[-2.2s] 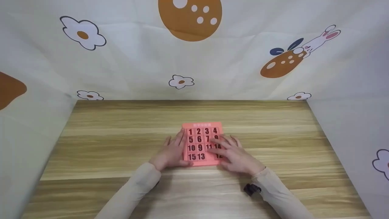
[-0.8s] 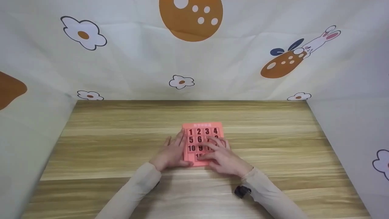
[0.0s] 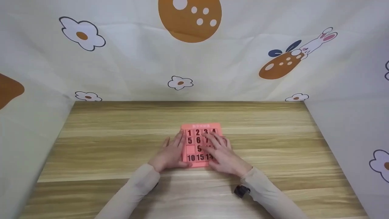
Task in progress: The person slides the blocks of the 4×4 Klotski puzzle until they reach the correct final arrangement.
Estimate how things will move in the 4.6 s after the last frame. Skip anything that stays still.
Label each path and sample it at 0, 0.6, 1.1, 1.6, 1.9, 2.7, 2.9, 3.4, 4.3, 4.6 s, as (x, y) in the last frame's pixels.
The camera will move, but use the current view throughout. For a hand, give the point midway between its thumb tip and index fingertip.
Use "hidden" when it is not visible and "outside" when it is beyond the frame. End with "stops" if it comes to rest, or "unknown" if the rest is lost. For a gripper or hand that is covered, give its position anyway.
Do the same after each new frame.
pink tile number 9: (199, 148) (190, 149) stops
pink tile number 10: (191, 158) (191, 158) (191, 158) (200, 159) stops
pink tile number 15: (200, 158) (200, 157) (199, 149) (199, 149) (199, 149) (199, 149) (199, 149) (199, 149) (200, 153) (200, 158)
right hand: (200, 157) (203, 163) (197, 165) (211, 160) (210, 160) (195, 158) (193, 158) (198, 158) (203, 160) (208, 160)

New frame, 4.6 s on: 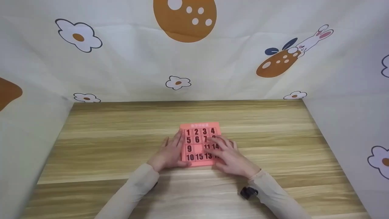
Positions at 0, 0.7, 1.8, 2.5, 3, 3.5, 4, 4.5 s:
pink tile number 10: (190, 158) (190, 158) (190, 158) (190, 158) (198, 157) (202, 150) stops
pink tile number 15: (199, 157) (199, 157) (199, 157) (199, 148) stops
right hand: (207, 159) (216, 155) (197, 158) (202, 159) (201, 164) (194, 156) (201, 153) (214, 158)

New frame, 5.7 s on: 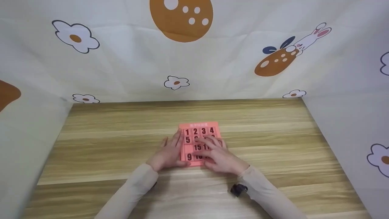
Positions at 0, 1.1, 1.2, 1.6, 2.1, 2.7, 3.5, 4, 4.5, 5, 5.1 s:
pink tile number 10: (199, 156) (199, 156) (199, 156) (199, 156) (199, 156) (199, 156) (199, 156) (199, 156) (199, 156) (199, 156) (197, 147)
pink tile number 11: (206, 147) (206, 147) (206, 147) (206, 147) (206, 147) (206, 147) (206, 147) (207, 147) (207, 147) (213, 146) (214, 146)
pink tile number 12: (216, 155) (216, 155) (216, 155) (216, 155) (216, 155) (212, 155) (207, 156) stops
pink tile number 13: (207, 156) (207, 156) (207, 156) (207, 156) (199, 156) stops
right hand: (197, 160) (209, 155) (212, 156) (212, 158) (207, 162) (216, 157) (216, 155) (209, 153) (210, 153) (206, 152) (201, 153)

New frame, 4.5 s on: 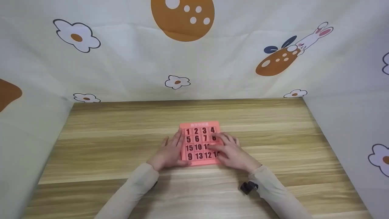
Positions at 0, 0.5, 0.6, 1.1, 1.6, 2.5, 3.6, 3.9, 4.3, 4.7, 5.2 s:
pink tile number 9: (190, 157) (190, 157) (190, 157) (190, 157) (190, 157) (197, 157) (199, 156) (199, 156) (198, 147) stops
pink tile number 10: (198, 147) (198, 147) (198, 148) (207, 147) stops
pink tile number 11: (207, 147) (214, 146) stops
pink tile number 13: (199, 156) (199, 156) (199, 156) (199, 156) (199, 154) (198, 148) (193, 148) stops
right hand: (211, 153) (207, 151) (202, 153) (209, 153) (203, 160) (194, 159) (195, 154) (198, 157) (204, 155) (218, 148) (211, 151)

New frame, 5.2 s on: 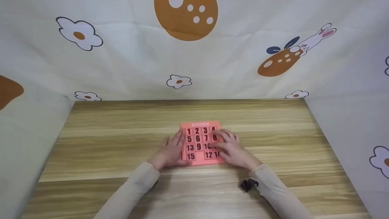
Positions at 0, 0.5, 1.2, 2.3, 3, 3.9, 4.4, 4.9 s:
pink tile number 9: (199, 147) (199, 147) (199, 147) (199, 147) (199, 147) (199, 147) (198, 147) (190, 148)
pink tile number 13: (190, 148) (190, 148) (190, 148) (190, 148) (190, 148) (191, 156) stops
pink tile number 15: (191, 156) (191, 156) (198, 156) stops
right hand: (212, 151) (198, 157) (198, 156) (194, 157) (190, 154) (198, 154) (197, 156) (193, 155)

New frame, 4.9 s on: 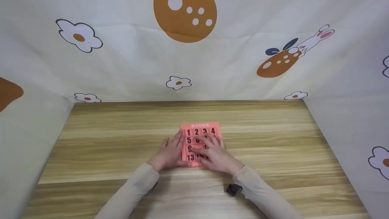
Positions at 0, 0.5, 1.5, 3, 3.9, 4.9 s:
pink tile number 10: (207, 148) (207, 148) (199, 148) stops
pink tile number 13: (190, 158) (190, 158) (190, 158) (190, 158) (190, 158) (199, 157)
pink tile number 14: hidden hidden (217, 156) (216, 147) hidden hidden
pink tile number 15: (199, 157) (199, 157) (199, 157) (199, 157) (199, 157) (208, 156)
right hand: (193, 156) (208, 154) (206, 155) (217, 158) (205, 163) (199, 159)

